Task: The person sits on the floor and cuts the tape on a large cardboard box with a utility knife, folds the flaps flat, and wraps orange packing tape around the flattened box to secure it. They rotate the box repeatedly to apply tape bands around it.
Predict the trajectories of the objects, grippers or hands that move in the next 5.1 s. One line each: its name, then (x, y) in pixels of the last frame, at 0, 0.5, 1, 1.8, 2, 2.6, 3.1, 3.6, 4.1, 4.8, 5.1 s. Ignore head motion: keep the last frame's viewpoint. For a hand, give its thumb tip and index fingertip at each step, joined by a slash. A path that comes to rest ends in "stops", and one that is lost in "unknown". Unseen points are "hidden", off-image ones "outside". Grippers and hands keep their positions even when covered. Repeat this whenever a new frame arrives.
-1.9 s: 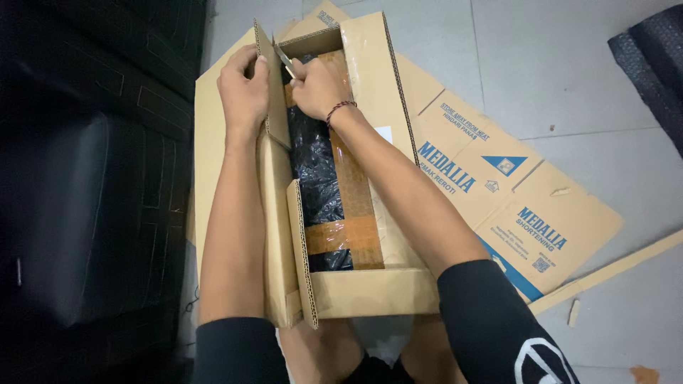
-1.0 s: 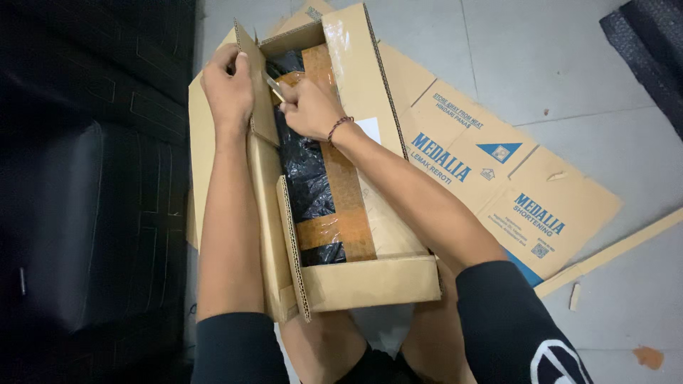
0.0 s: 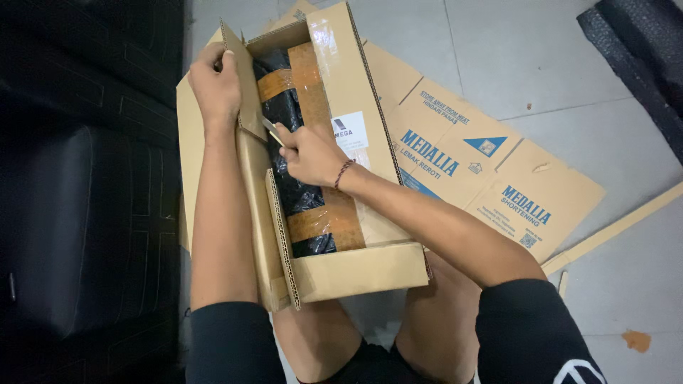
large brown cardboard box: (314, 165) (315, 165) (315, 170) (313, 171) (312, 171) (309, 168) (304, 174) (306, 175) (307, 173) (300, 167) (299, 166)
yellow utility knife: (275, 133) (283, 152) (270, 63) (261, 87) (268, 113) (480, 167) (445, 209) (430, 203) stops
left hand: (227, 49)/(229, 45) (230, 52)/(232, 49) (229, 56)/(231, 53) (226, 56)/(227, 52) (225, 54)/(226, 49) (247, 72)/(224, 47) (266, 88)/(231, 51) (309, 93)/(266, 61) (334, 111)/(295, 69) (327, 240)/(294, 197) (327, 238)/(295, 193)
right hand: (286, 147)/(275, 127) (298, 171)/(286, 154) (276, 77)/(278, 74) (267, 99)/(270, 99) (281, 130)/(273, 121) (479, 172)/(481, 149) (428, 215)/(448, 193) (411, 126)/(416, 99) (259, 56)/(268, 61) (258, 105)/(256, 61) (255, 152)/(252, 91)

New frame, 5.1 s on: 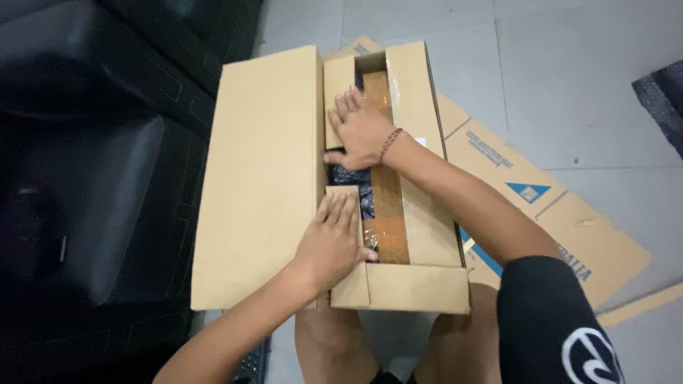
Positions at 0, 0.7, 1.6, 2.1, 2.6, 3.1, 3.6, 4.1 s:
yellow utility knife: (468, 245) (468, 245) (468, 245) (468, 245) (431, 198) (388, 142) (336, 75) (335, 71)
left hand: (374, 255)/(351, 204) (394, 353)/(376, 288) (339, 216)/(330, 131) (337, 220)/(336, 132) (350, 209)/(353, 161) (356, 211)/(349, 129) (355, 219)/(350, 149) (334, 173)/(308, 121)
right hand: (320, 159)/(329, 103) (348, 202)/(337, 120) (337, 192)/(335, 129) (468, 225)/(497, 239) (465, 213)/(476, 226) (465, 103)/(465, 101) (338, 85)/(338, 62) (338, 87)/(334, 79)

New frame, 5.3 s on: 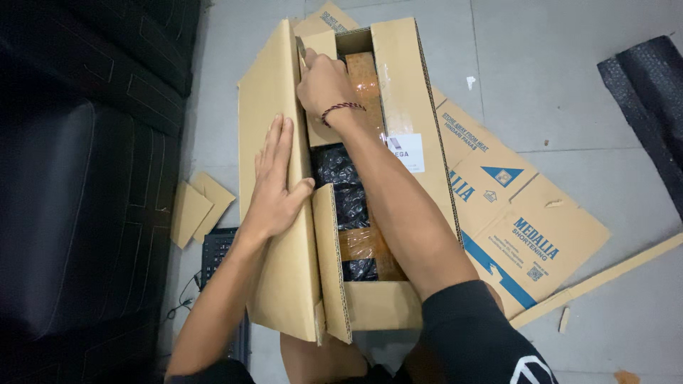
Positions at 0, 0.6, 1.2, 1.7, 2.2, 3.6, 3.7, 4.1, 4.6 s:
yellow utility knife: (303, 53) (304, 53) (306, 70) (311, 95) (314, 119) (361, 181) (367, 184) (388, 237) (343, 210)
left hand: (311, 186)/(287, 119) (311, 186)/(288, 117) (307, 176)/(284, 112) (308, 177)/(284, 111) (306, 175)/(283, 112) (317, 243)/(311, 122) (318, 247)/(317, 123) (322, 220)/(330, 118) (323, 188)/(367, 91)
right hand: (307, 68)/(307, 59) (309, 68)/(307, 56) (316, 87)/(313, 74) (326, 113)/(313, 97) (330, 140)/(316, 119) (342, 220)/(371, 174) (339, 218)/(376, 169) (382, 273)/(388, 220) (353, 240)/(347, 196)

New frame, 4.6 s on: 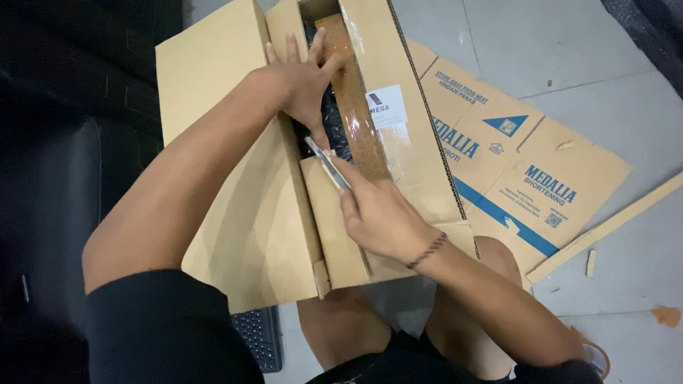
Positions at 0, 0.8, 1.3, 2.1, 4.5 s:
yellow utility knife: (332, 169) (307, 139) (305, 136) (309, 150) hidden
left hand: (315, 155)/(343, 52) (309, 60)/(315, 21) (308, 75)/(306, 34) (313, 68)/(309, 33) unknown
right hand: (345, 196)/(335, 155) (319, 159)/(321, 141) (317, 155)/(317, 136) (319, 173)/(314, 152) (545, 302)/(540, 271)

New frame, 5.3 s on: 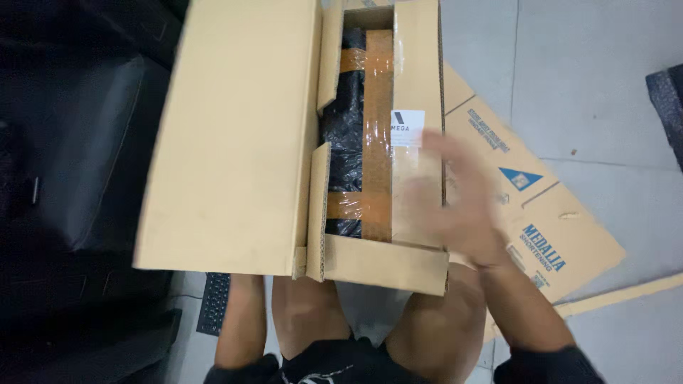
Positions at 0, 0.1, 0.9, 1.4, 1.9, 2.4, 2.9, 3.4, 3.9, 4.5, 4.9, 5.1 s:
large brown cardboard box: (347, 144) (346, 143) (370, 148) (387, 148) (419, 158) (393, 148) (410, 152) (415, 150) (407, 128) (414, 123) (406, 124) (407, 124)
left hand: (218, 213)/(250, 174) (232, 199)/(265, 151) (283, 117)/(304, 82) (321, 100)/(323, 67) (396, 126)/(363, 60) (399, 140)/(371, 70) (421, 134)/(390, 68) (388, 150)/(353, 109) (372, 157)/(346, 125) (332, 185)/(314, 191) (328, 185)/(316, 188) (331, 196)/(318, 173)
right hand: (419, 193)/(429, 160) (334, 221)/(334, 189) (364, 55)/(379, 29) (396, 53)/(429, 35) (455, 199)/(460, 194) (488, 70)/(521, 38) (359, 3)/(379, 13) outside/(392, 18) (322, 14)/(347, 8) (313, 118)/(338, 120) (312, 148)/(325, 145) (316, 134)/(327, 134)

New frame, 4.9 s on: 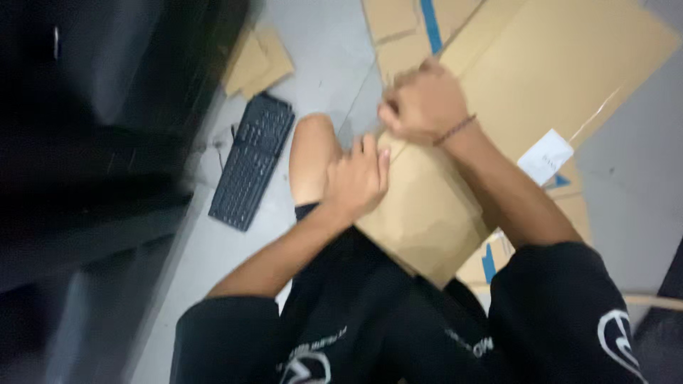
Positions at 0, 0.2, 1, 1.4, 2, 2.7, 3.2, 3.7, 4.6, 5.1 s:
large brown cardboard box: (496, 123) (501, 130) (492, 145) (495, 152) (495, 145) (504, 129) (477, 132) (473, 137) (464, 149) (450, 146)
left hand: (387, 155)/(371, 150) (393, 175)/(387, 146) (376, 219)/(395, 198) (364, 213)/(370, 193) (371, 211)/(353, 169) (371, 101)/(382, 58) (363, 31)/outside outside (478, 94)/(507, 43) (450, 93)/(485, 38)
right hand: (384, 109)/(397, 107) (396, 98)/(405, 98) outside outside outside (558, 47)/(564, 39) (534, 62)/(574, 54) (544, 108)/(575, 95) (557, 108)/(558, 146) (539, 74)/(544, 104)

